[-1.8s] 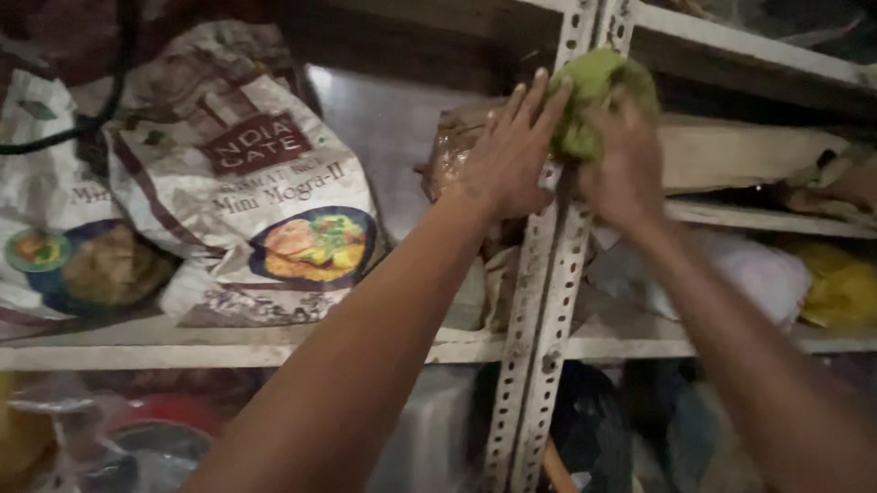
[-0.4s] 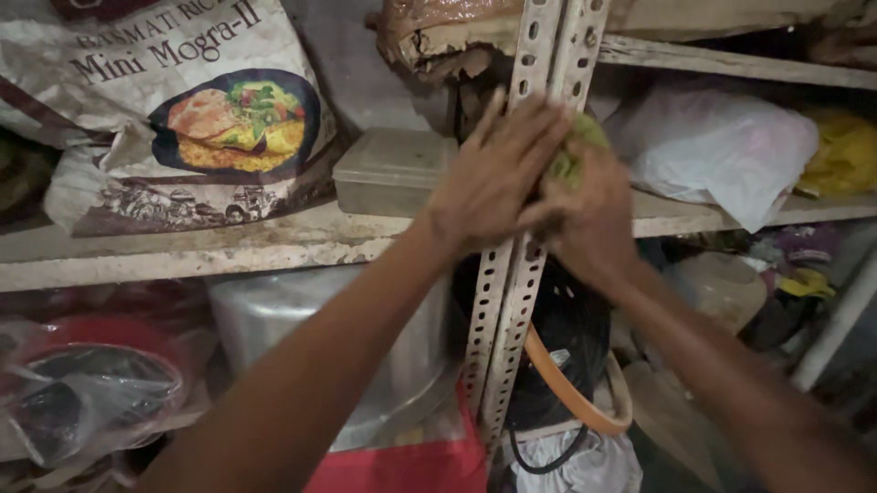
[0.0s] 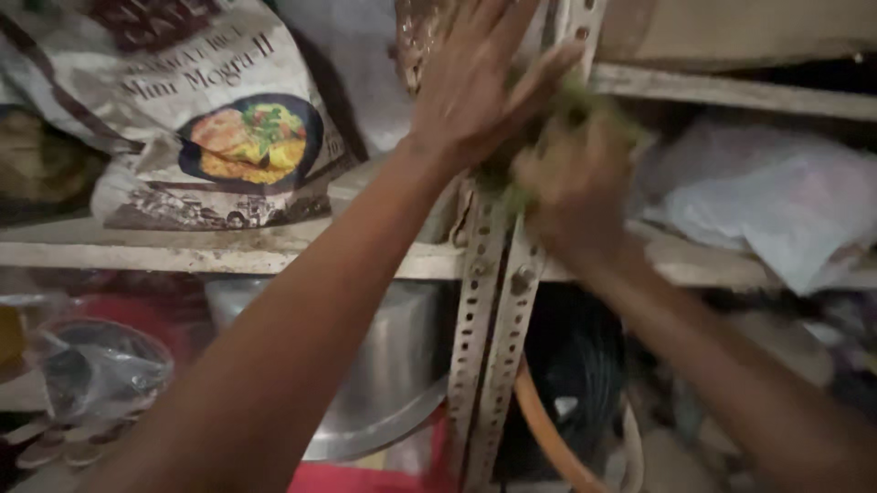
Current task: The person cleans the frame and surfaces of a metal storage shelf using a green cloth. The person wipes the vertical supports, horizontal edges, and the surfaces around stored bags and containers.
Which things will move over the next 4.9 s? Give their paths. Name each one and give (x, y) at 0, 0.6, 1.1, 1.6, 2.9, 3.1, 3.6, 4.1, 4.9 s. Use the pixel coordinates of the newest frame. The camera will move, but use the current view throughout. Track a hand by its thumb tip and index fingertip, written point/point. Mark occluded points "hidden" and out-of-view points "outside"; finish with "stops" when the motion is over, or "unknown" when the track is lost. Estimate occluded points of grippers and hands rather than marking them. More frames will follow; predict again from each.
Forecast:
green cloth: (562, 130) (491, 168) outside outside outside outside outside outside outside
left hand: (576, 56)/outside outside outside outside outside outside outside outside outside
right hand: (513, 180)/(539, 171) (491, 222)/(479, 214) outside outside outside outside outside outside outside

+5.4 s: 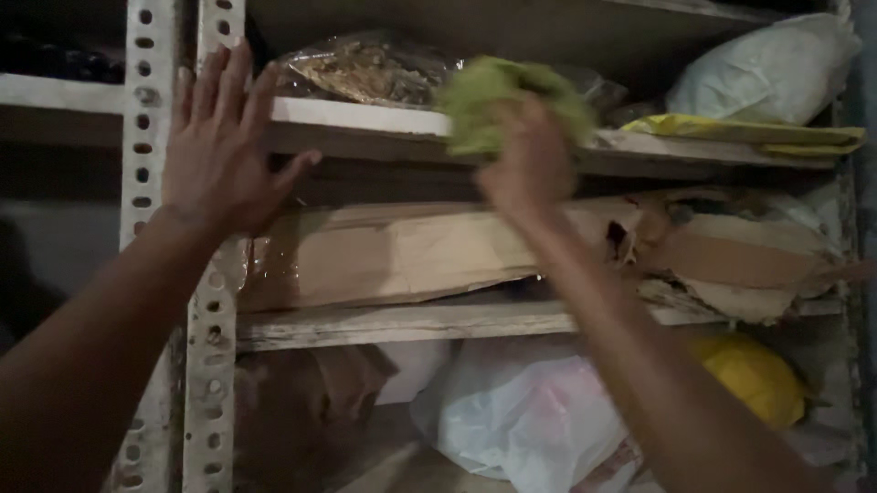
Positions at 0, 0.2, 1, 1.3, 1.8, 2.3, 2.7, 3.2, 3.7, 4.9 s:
green cloth: (510, 107) (383, 100) (399, 101) (410, 100) (264, 76) (213, 74) (169, 72) outside outside outside
left hand: (317, 156)/(270, 60) (317, 160)/(268, 58) (313, 159)/(257, 63) (333, 172)/(274, 68) (147, 107)/(71, 10) (147, 113)/(75, 29) (38, 165)/outside outside outside outside
right hand: (498, 169)/(484, 121) (420, 171)/(376, 122) (416, 172)/(397, 112) (414, 149)/(434, 68) (275, 129)/(285, 61) unknown

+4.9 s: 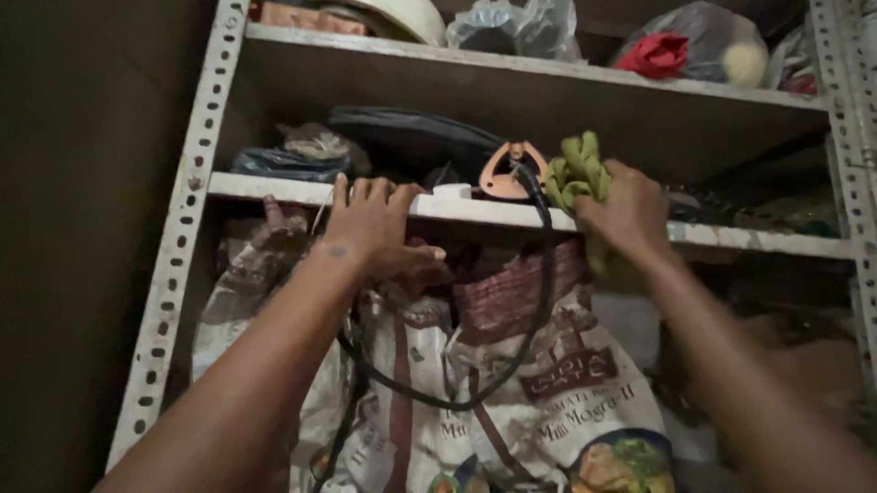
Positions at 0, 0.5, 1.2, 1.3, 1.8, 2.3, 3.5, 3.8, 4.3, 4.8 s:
green cloth: (578, 178) (666, 201) (563, 205) (614, 211) (660, 219) (713, 209) (791, 218) (625, 208) (635, 196) (667, 204)
left hand: (440, 258)/(413, 183) (447, 258)/(406, 179) (440, 264)/(407, 178) (440, 263)/(407, 180) (621, 242)/(580, 156) (619, 295)/(596, 193) (610, 294)/(578, 197) (605, 288)/(579, 192) (507, 238)/(450, 166) (502, 248)/(448, 175)
right hand: (578, 204)/(601, 171) (662, 218)/(679, 176) (606, 240)/(576, 192) (657, 245)/(628, 197) (703, 259)/(677, 205) (715, 265)/(723, 212) (783, 267)/(795, 218) (665, 273)/(656, 217) (646, 260)/(657, 214) (667, 265)/(673, 217)

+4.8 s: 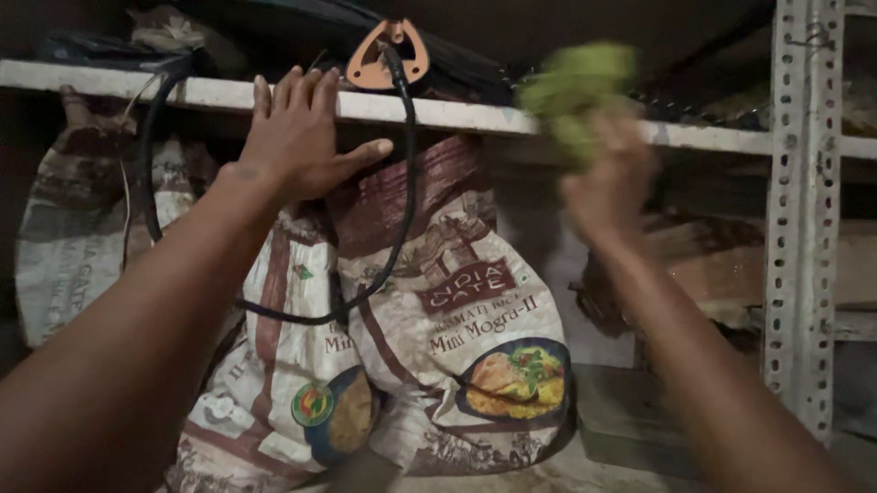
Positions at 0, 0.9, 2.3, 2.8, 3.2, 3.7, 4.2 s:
green cloth: (578, 96) (281, 91) (702, 111) (604, 133) (609, 121) (606, 100) (609, 106)
left hand: (388, 151)/(328, 66) (269, 178)/(219, 61) (584, 160)/(549, 77) (538, 187)/(525, 89) (545, 187)/(528, 84) (508, 173)/(516, 86) (537, 216)/(530, 113)
right hand: (578, 168)/(584, 111) (325, 128)/(299, 109) (719, 154)/(729, 112) (645, 190)/(625, 145) (658, 173)/(639, 132) (621, 162)/(597, 128) (619, 168)/(604, 124)

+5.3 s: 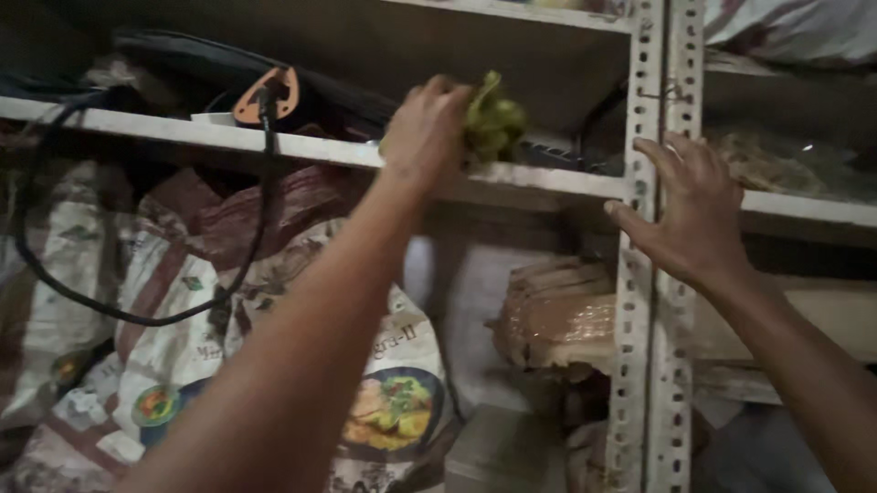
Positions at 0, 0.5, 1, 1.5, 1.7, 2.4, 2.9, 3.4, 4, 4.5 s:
green cloth: (491, 123) (564, 146) (319, 116) (374, 134) (404, 136) (518, 118) (368, 206) (259, 146) (314, 87) (326, 83)
black power cord: (144, 320) (144, 320) (144, 320) (144, 320) (144, 320) (144, 320) (37, 274) (133, 101) (145, 22) (176, 51)
left hand: (458, 132)/(477, 88) (532, 179)/(549, 105) (317, 157)/(292, 86) (344, 155)/(350, 99) (353, 154)/(373, 105) (496, 173)/(483, 100) (186, 321)/(160, 303) (131, 59)/(123, 59) (169, 47)/(177, 55) (204, 99)/(208, 88)
right hand: (609, 208)/(640, 134) (543, 228)/(582, 160) (573, 220)/(596, 174) (486, 209)/(496, 157) (429, 196)/(433, 134) (443, 179)/(441, 101) (365, 200)/(342, 157) (245, 165)/(223, 80) (244, 110)/(249, 81) (261, 103)/(261, 91)

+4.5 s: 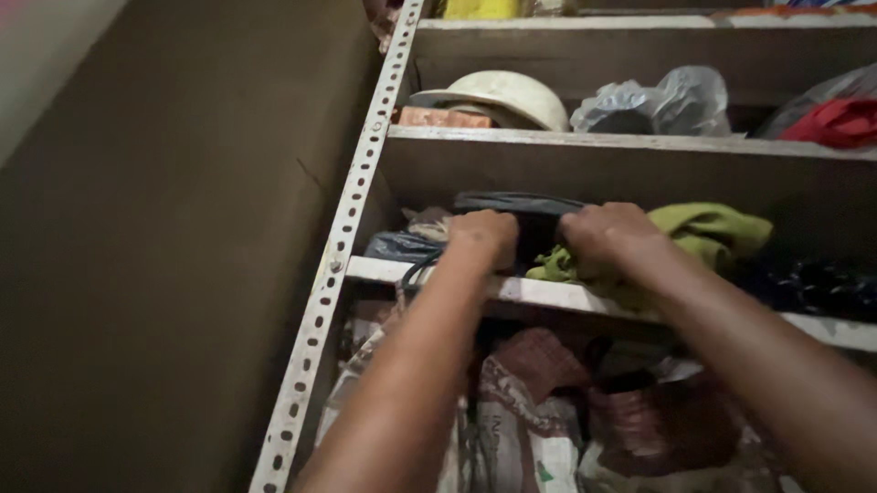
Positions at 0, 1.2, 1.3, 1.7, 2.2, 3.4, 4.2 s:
green cloth: (678, 244) (583, 286) (575, 305) (601, 363) outside outside outside
black power cord: (537, 219) hidden hidden (735, 261) outside (585, 294) (575, 315)
left hand: (509, 255)/(504, 243) (496, 295)/(480, 289) (493, 297)/(481, 293) (529, 298)/(520, 266) (527, 310)/(524, 281) (708, 251)/(683, 235) (676, 261)/(663, 247)
right hand: (588, 262)/(574, 248) (559, 285)/(560, 216) (553, 306)/(545, 241) (605, 371)/(580, 298) (619, 487)/(601, 435) (833, 311)/(790, 262) (732, 291)/(729, 274)

